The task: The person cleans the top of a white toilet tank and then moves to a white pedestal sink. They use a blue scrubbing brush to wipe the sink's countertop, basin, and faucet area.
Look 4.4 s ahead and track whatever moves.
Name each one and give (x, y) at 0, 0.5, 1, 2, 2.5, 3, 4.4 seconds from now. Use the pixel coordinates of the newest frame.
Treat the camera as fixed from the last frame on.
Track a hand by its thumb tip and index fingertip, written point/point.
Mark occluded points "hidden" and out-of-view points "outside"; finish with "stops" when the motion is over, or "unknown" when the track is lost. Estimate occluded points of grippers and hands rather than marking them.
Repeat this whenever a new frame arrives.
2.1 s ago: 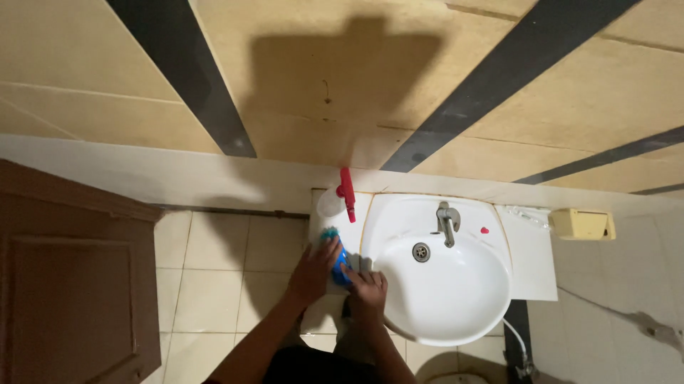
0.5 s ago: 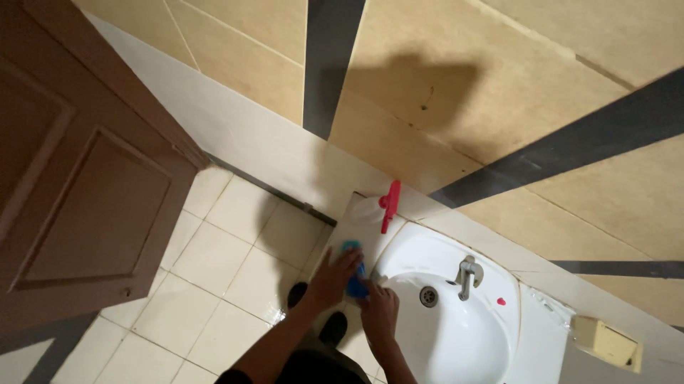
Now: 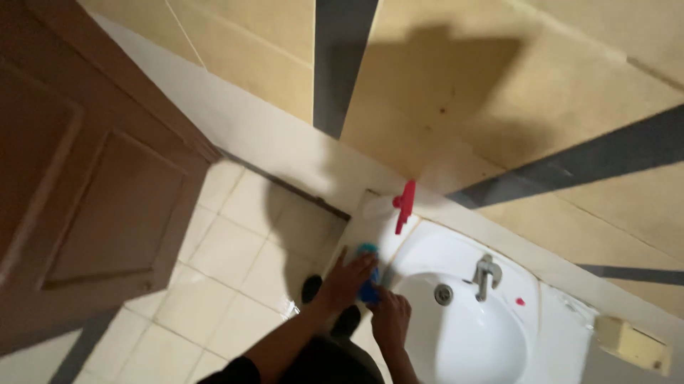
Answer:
blue scrubbing brush: (369, 273) (364, 270) (360, 280) (375, 304) (395, 310) (402, 325) (409, 333)
left hand: (363, 283)/(375, 258) (357, 274)/(373, 255) (350, 284)/(370, 268) (370, 306)/(384, 291) (391, 314)/(405, 300) (392, 333)/(404, 314) (406, 343)/(409, 328)
right hand: (370, 306)/(375, 285) (363, 300)/(369, 278) (357, 311)/(366, 292) (372, 340)/(378, 316) (396, 345)/(401, 321) (403, 359)/(410, 338) (428, 358)/(424, 349)

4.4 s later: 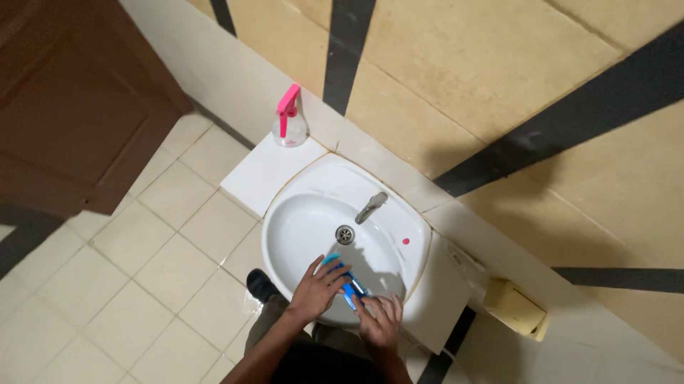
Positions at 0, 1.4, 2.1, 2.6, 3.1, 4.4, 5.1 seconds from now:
blue scrubbing brush: (346, 282) (338, 283) (336, 256) (336, 260) (349, 272) (325, 278) (289, 234)
left hand: (342, 293)/(348, 280) (335, 287)/(343, 276) (339, 276)/(345, 252) (341, 278)/(341, 256) (354, 284)/(350, 261) (329, 297)/(328, 271) (291, 256)/(295, 230)
right hand: (358, 309)/(354, 296) (351, 300)/(348, 282) (345, 279)/(344, 269) (351, 280)/(345, 262) (371, 283)/(353, 266) (344, 297)/(327, 274) (302, 257)/(296, 238)

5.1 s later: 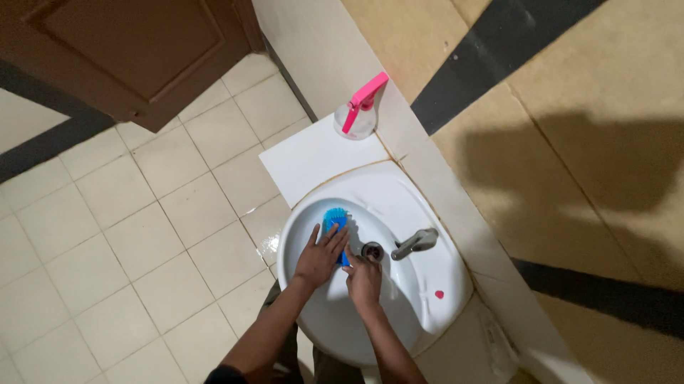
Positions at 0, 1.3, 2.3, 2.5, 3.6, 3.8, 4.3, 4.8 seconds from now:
blue scrubbing brush: (339, 237) (362, 295) (371, 243) (338, 232) (356, 245) (358, 265) (342, 258) (273, 229)
left hand: (332, 260)/(346, 233) (345, 311)/(369, 290) (345, 267)/(359, 241) (326, 252)/(342, 224) (350, 263)/(367, 239) (352, 280)/(367, 255) (318, 261)/(344, 225) (237, 251)/(220, 207)
right hand: (346, 268)/(346, 245) (365, 327)/(368, 300) (370, 277)/(357, 255) (356, 270)/(345, 238) (364, 280)/(363, 252) (369, 299)/(365, 266) (351, 283)/(351, 252) (302, 270)/(290, 234)

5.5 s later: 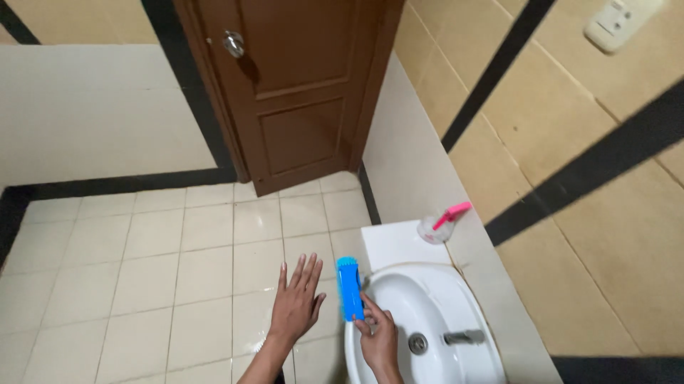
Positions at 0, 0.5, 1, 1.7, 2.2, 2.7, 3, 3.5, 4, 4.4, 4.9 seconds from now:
blue scrubbing brush: (349, 289) (311, 267) (254, 250) (230, 207) (215, 200) (243, 233) (293, 272) (359, 363) outside outside outside
left hand: (324, 294)/(318, 260) (274, 280)/(262, 246) (218, 279)/(205, 246) (204, 237)/(175, 219) (191, 219)/(169, 196) (221, 230)/(223, 200) (270, 263)/(283, 234) (342, 352)/(365, 324) outside outside outside
right hand: (358, 324)/(364, 293) (320, 299)/(324, 269) (265, 277)/(266, 249) (250, 224)/(241, 199) (235, 221)/(226, 196) (244, 263)/(253, 237) (283, 303)/(301, 282) outside/(367, 376) outside outside outside

